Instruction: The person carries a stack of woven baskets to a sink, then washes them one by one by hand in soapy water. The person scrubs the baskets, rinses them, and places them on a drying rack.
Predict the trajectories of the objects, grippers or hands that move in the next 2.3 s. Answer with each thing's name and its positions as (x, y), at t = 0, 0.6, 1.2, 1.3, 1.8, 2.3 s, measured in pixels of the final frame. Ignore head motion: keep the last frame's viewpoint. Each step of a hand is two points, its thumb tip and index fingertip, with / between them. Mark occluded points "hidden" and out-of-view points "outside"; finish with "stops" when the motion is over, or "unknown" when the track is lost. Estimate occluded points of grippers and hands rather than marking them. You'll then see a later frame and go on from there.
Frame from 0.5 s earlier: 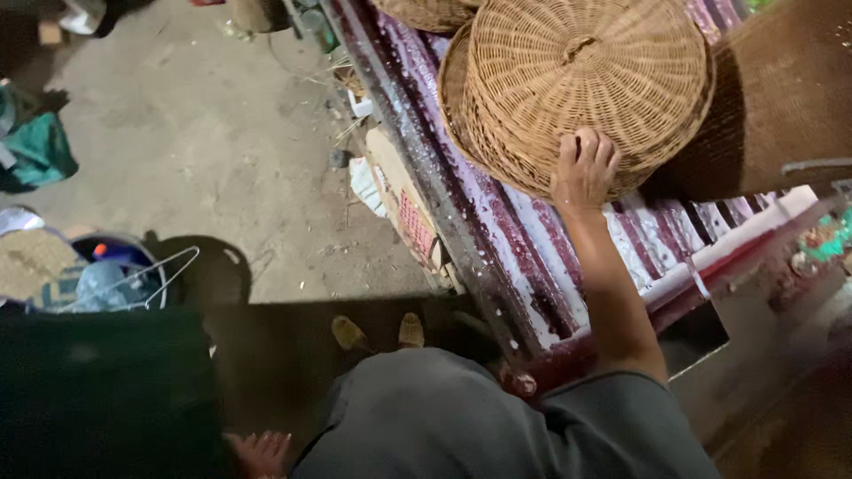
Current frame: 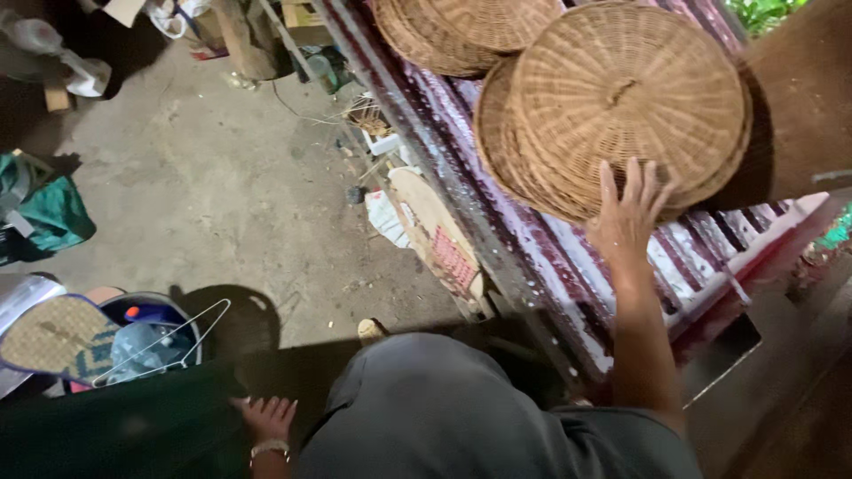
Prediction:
left hand: (228, 396)/(264, 397) (188, 352)/(226, 365) (161, 273)/(203, 271) (160, 263)/(200, 261) (96, 170)/(141, 197) (86, 36)/(127, 67)
right hand: (594, 214)/(604, 166) (485, 187)/(491, 162) (379, 38)/(387, 10) (369, 26)/outside outside outside

